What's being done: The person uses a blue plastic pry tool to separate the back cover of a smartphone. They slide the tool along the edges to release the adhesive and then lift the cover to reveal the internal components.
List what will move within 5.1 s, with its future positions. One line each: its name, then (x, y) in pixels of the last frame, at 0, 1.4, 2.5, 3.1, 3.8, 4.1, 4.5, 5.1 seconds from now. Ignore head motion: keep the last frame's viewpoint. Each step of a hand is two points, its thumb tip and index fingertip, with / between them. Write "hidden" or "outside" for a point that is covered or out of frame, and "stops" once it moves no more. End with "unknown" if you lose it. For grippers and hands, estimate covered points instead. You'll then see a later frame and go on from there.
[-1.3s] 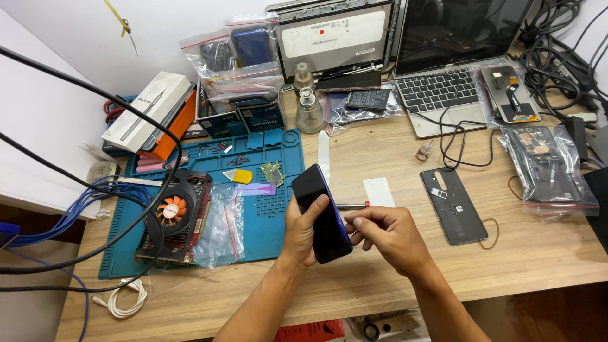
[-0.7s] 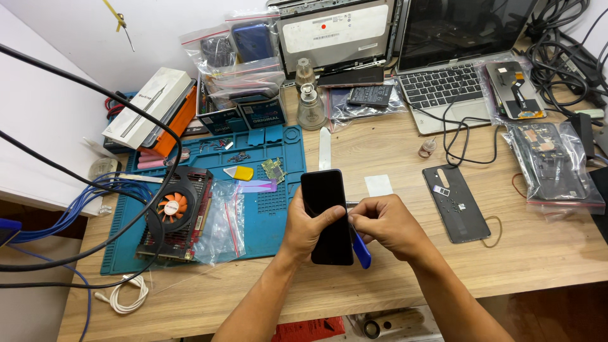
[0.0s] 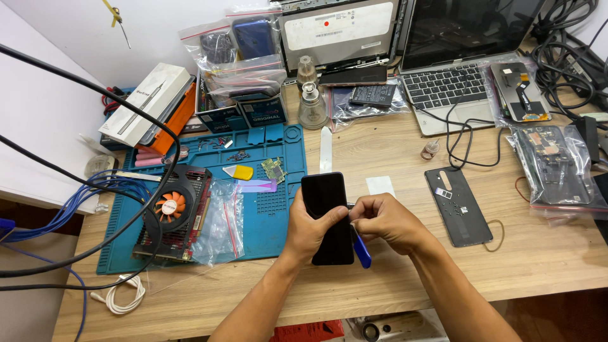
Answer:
smartphone with open back: (328, 219) (327, 214) (331, 206) (333, 211) (339, 216) (341, 217) (341, 217) (346, 222)
blue plastic pry tool: (361, 249) (358, 237) hidden hidden hidden hidden hidden hidden
left hand: (349, 209)/(325, 194) (343, 197)/(318, 191) (350, 192)/(324, 184) (347, 193)/(329, 189) (355, 199)/(335, 193) (359, 201)/(340, 195) (357, 202)/(338, 193) (365, 207)/(345, 195)
right hand: (350, 228)/(349, 224) (347, 224)/(344, 215) (350, 208)/(348, 207) (350, 205)/(350, 206) (354, 203)/(349, 194) (356, 199)/(353, 196) (358, 195)/(353, 180) (364, 189)/(358, 173)

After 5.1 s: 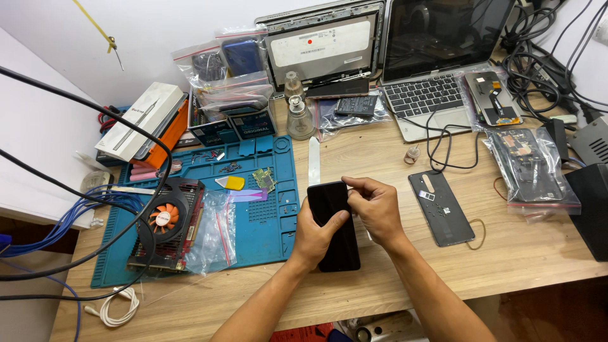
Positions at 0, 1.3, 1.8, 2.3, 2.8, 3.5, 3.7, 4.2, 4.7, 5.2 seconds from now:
smartphone with open back: (333, 226) (317, 211) (291, 199) (305, 217) (315, 231) (314, 232) (308, 224) (306, 226) (308, 225) (302, 223)
left hand: (349, 210)/(332, 200) (287, 184)/(337, 193) (235, 192)/(276, 161) (269, 190)/(297, 171) (295, 202)/(326, 191) (298, 199)/(332, 194) (280, 186)/(313, 177) (284, 191)/(313, 179) (286, 191)/(314, 180) (279, 185)/(311, 177)
right hand: (350, 194)/(344, 179) (340, 182)/(339, 182) (321, 215)/(327, 212) (326, 207)/(329, 202) (316, 211)/(313, 190) (320, 202)/(317, 190) (327, 205)/(323, 198) (312, 216)/(313, 207) (313, 213)/(312, 211) (316, 210)/(314, 207)

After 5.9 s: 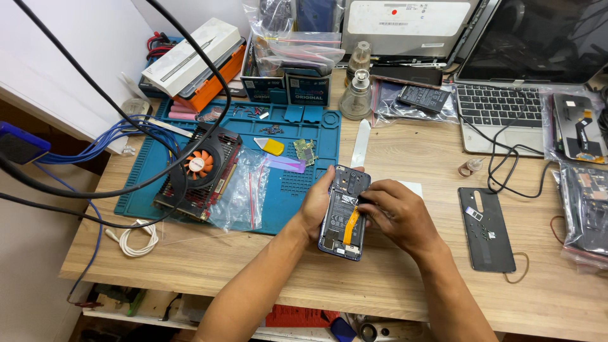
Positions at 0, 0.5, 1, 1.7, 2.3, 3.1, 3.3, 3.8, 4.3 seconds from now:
left hand: (334, 167)/(367, 170) (335, 166)/(369, 169) (334, 169)/(372, 174) (333, 170)/(371, 173) (338, 174)/(374, 175) (331, 171)/(369, 167) (333, 170)/(374, 168) (336, 172)/(378, 171) (341, 180)/(375, 180)
right hand: (360, 202)/(362, 196) (357, 211)/(355, 205) (357, 202)/(360, 202) (354, 208)/(355, 200) (361, 196)/(362, 199) (358, 208)/(358, 209) (367, 199)/(368, 200) (372, 193)/(375, 176) (363, 202)/(366, 182)

